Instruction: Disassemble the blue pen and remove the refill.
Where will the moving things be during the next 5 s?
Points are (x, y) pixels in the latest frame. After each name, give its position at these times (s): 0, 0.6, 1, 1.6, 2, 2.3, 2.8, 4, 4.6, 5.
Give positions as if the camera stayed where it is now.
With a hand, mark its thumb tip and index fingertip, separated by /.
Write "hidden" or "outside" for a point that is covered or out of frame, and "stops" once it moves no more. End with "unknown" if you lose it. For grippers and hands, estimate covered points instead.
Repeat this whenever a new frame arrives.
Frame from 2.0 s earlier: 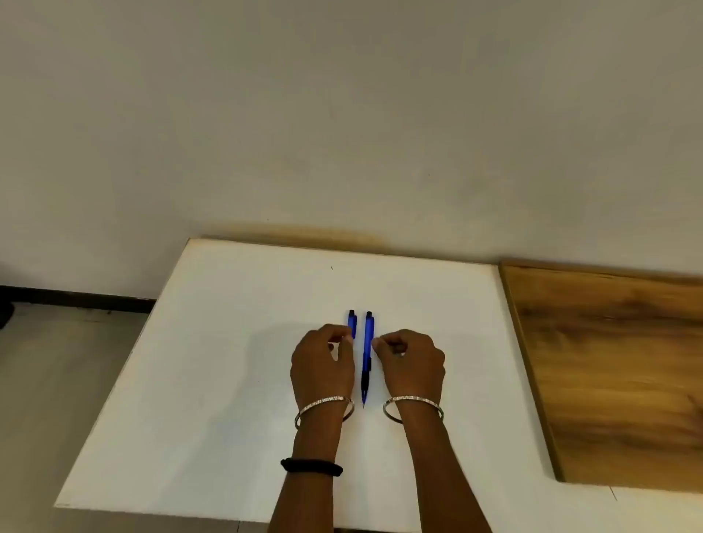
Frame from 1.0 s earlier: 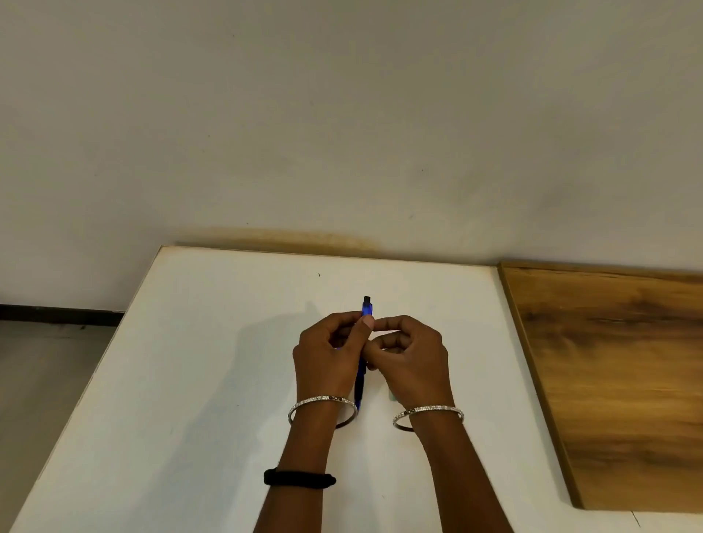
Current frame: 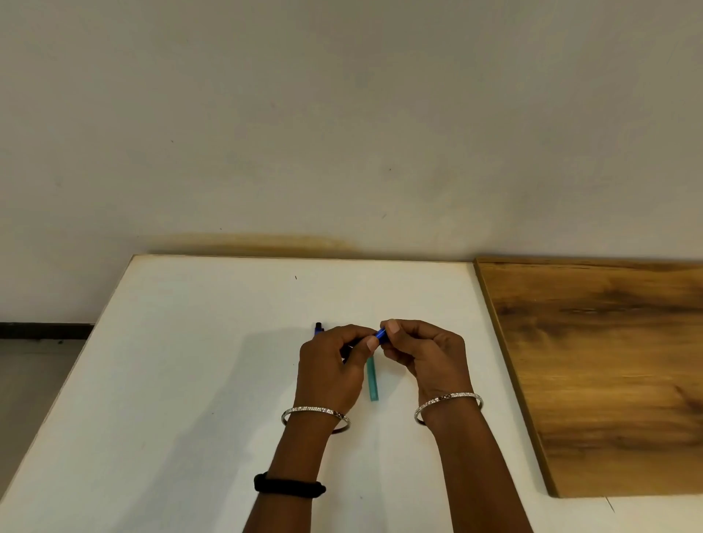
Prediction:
blue mechanical pen: (360, 344) (345, 343) (352, 346) (367, 352) (361, 351) (348, 341) (344, 342) (333, 351) (331, 352) (325, 350)
green refill tube: (371, 375) (371, 375) (371, 375) (371, 375) (371, 375) (371, 375) (371, 375) (363, 346) (367, 336) (362, 329)
small green tube cap: (370, 347) (370, 347) (370, 347) (370, 347) (370, 347) (370, 347) (370, 347) (369, 323) hidden hidden
left hand: (372, 335)/(374, 327) (353, 329)/(359, 330) (357, 328)/(363, 330) (382, 336)/(382, 332) (375, 333)/(378, 331) (351, 321)/(358, 326) (347, 319)/(353, 325) (371, 329)/(362, 326) (370, 335)/(363, 330) (363, 327)/(359, 323)
right hand: (386, 326)/(385, 322) (416, 327)/(417, 325) (405, 347)/(413, 341) (394, 324)/(394, 322) (424, 317)/(423, 321) (433, 346)/(428, 343) (401, 324)/(406, 328) (376, 320)/(375, 312) (391, 327)/(386, 326) (373, 351)/(372, 352)

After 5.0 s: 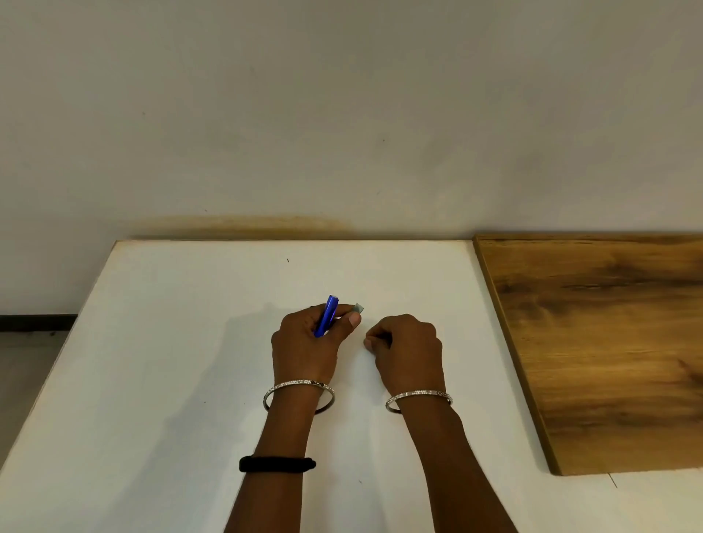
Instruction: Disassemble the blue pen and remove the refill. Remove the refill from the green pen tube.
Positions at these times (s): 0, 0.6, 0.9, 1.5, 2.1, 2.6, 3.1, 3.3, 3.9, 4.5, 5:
blue mechanical pen: (319, 334) (316, 332) (313, 327) (309, 328) (313, 330) (315, 328) (323, 336) (328, 340) (322, 350) (329, 330) (332, 325)
green refill tube: (356, 311) (355, 308) (355, 307) (352, 305) (354, 308) (359, 307) (367, 320) (370, 326) (355, 343) (352, 345) (349, 347)
thin lead refill: hidden hidden hidden hidden hidden hidden hidden (388, 309) (396, 307) (376, 300) (377, 294)
left hand: (357, 310)/(353, 306) (367, 315)/(353, 315) (356, 303)/(345, 296) (345, 301)/(338, 289) (349, 310)/(345, 299) (347, 303)/(347, 293) (360, 323)/(358, 315) (367, 331)/(362, 325) (357, 349)/(342, 345) (366, 311)/(349, 328) (361, 308)/(358, 308)
right hand: (369, 334)/(367, 335) (371, 316)/(365, 311) (381, 313)/(375, 309) (379, 315)/(375, 309) (385, 312)/(384, 301) (387, 314)/(383, 305) (397, 300)/(393, 301) (396, 297)/(394, 300) (419, 289)/(414, 296) (406, 281)/(398, 287) (411, 275)/(400, 279)

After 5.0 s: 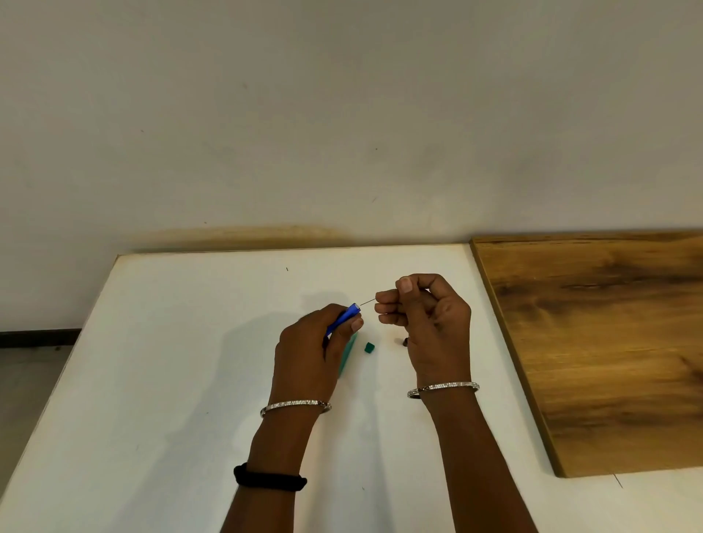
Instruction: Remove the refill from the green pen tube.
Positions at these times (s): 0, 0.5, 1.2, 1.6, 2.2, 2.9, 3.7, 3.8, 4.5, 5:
blue mechanical pen: (330, 332) (332, 333) (341, 331) (351, 328) (354, 333) (349, 334) (349, 336) (349, 337) (344, 330) (371, 319)
small black pen cap: (405, 342) (405, 342) (405, 342) (405, 342) (405, 342) (405, 342) (390, 308) (386, 311) (375, 303) (435, 311)
tiny pen eraser plug: hidden hidden (426, 338) (412, 327) (390, 309) (381, 309) (384, 312) hidden hidden hidden
left hand: (358, 314)/(355, 315) (359, 318)/(354, 310) (365, 314)/(366, 312) (370, 316)/(367, 313) (382, 319)/(378, 313) (374, 317)/(369, 312) (373, 324)/(370, 312) (375, 325)/(371, 313) (366, 316)/(363, 309) (376, 320)/(369, 312)
right hand: (406, 280)/(396, 285) (366, 301)/(363, 302) (429, 327)/(434, 320) (419, 307)/(418, 298) (398, 308)/(396, 302) (405, 311)/(401, 299) (396, 311)/(396, 300) (393, 314)/(393, 303) (379, 317)/(376, 298) (404, 291)/(394, 292)

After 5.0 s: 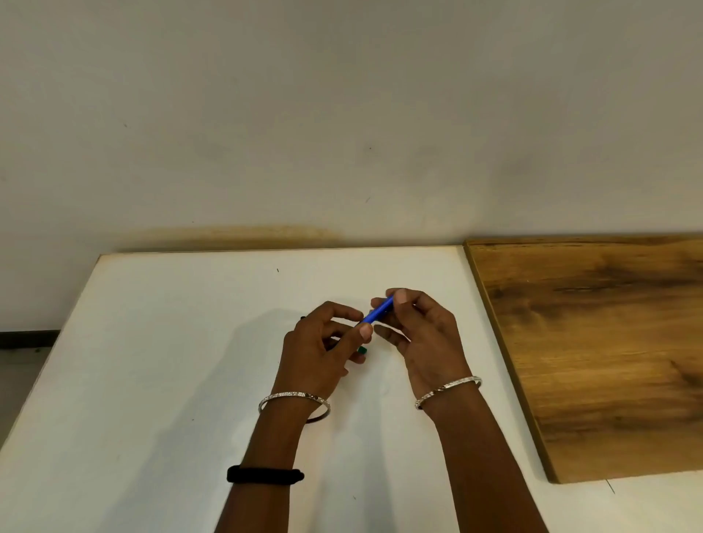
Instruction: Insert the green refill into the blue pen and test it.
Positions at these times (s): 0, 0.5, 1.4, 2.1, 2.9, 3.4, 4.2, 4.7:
blue mechanical pen: (364, 323) (438, 345) (451, 339) (447, 338) (460, 338) (486, 339) (442, 321) (342, 349)
blue mechanical pen: (302, 319) (302, 319) (302, 319) (302, 319) (302, 319) (302, 319) (302, 319) (302, 349)
small black pen cap: (429, 315) (494, 324) hidden hidden hidden hidden (474, 288) (339, 298)
left hand: (369, 324)/(361, 315) (377, 365)/(392, 352) (376, 360)/(387, 357) (383, 358)/(389, 350) (391, 352)/(392, 354) (390, 349)/(405, 344) (366, 342)/(365, 348) (314, 341)/(279, 338)
right hand: (398, 294)/(387, 295) (489, 301)/(475, 323) (496, 303)/(491, 308) (482, 302)/(488, 307) (499, 301)/(504, 305) (540, 307)/(533, 308) (448, 287)/(436, 298) (331, 320)/(341, 344)

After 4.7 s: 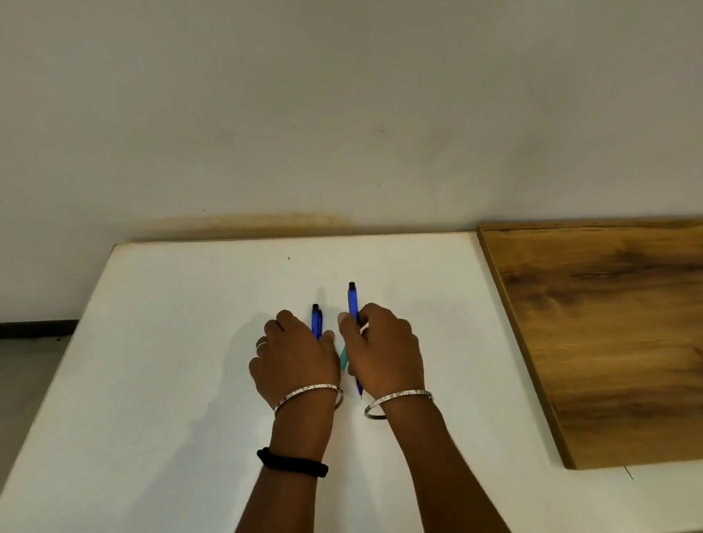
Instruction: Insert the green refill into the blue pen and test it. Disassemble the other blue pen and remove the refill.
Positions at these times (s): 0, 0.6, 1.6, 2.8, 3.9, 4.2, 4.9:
blue mechanical pen: (356, 335) (331, 353) (338, 360) stops
blue mechanical pen: (317, 333) (281, 311) (308, 320) (358, 319) (370, 321) (366, 320) (342, 316)
small black pen cap: (351, 285) (333, 301) hidden hidden hidden hidden hidden
small black pen cap: (316, 307) (294, 271) (360, 292) (399, 299) hidden hidden (416, 319)
tiny pen eraser plug: hidden hidden hidden (391, 301) (412, 296) (418, 295) hidden
left hand: (327, 328)/(292, 325) (297, 300)/(281, 301) (350, 305)/(350, 301) (371, 313)/(375, 306) (382, 314)/(381, 306) (379, 313)/(380, 307) (355, 299)/(350, 296)
right hand: (344, 306)/(354, 330) (311, 337)/(340, 330) (370, 287)/(368, 289) (405, 294)/(396, 297) (403, 302)/(399, 301) (426, 292)/(421, 295) (417, 297)/(421, 299)

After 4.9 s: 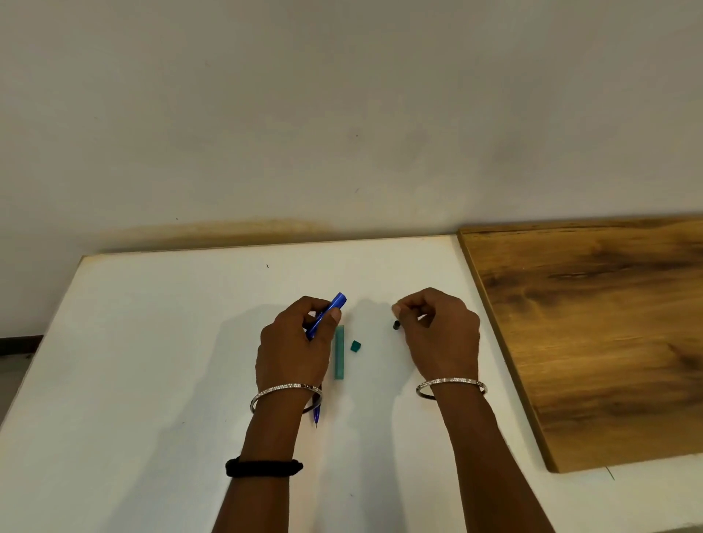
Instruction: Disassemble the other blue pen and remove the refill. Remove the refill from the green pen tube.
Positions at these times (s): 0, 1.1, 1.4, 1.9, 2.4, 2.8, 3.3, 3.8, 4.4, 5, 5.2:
blue mechanical pen: (313, 329) (295, 330) (299, 329) (312, 331) (295, 316) (293, 313) (286, 313) (306, 333) (302, 342) (311, 342) (311, 337)
green refill tube: (339, 354) (334, 335) (330, 316) (352, 315) (334, 310) (335, 303) (329, 302) (349, 318) (333, 344) (335, 350) (337, 356)
thin lead refill: hidden hidden hidden hidden hidden hidden hidden (364, 308) (371, 309) (368, 312) (377, 300)
left hand: (335, 307)/(330, 304) (315, 304)/(309, 303) (331, 309)/(326, 309) (348, 313)/(345, 322) (337, 291)/(320, 283) (338, 289)/(318, 279) (324, 286)/(312, 280) (353, 319)/(345, 311) (345, 336)/(325, 347) (351, 337)/(328, 348) (355, 317)/(336, 326)
right hand: (398, 303)/(402, 305) (329, 341)/(347, 351) (323, 324)/(340, 331) (361, 306)/(356, 295) (361, 318)/(353, 311) (358, 323)/(350, 312) (358, 318)/(352, 306) (374, 298)/(376, 289) (393, 297)/(395, 287) (388, 297)/(391, 289) (402, 287)/(405, 278)

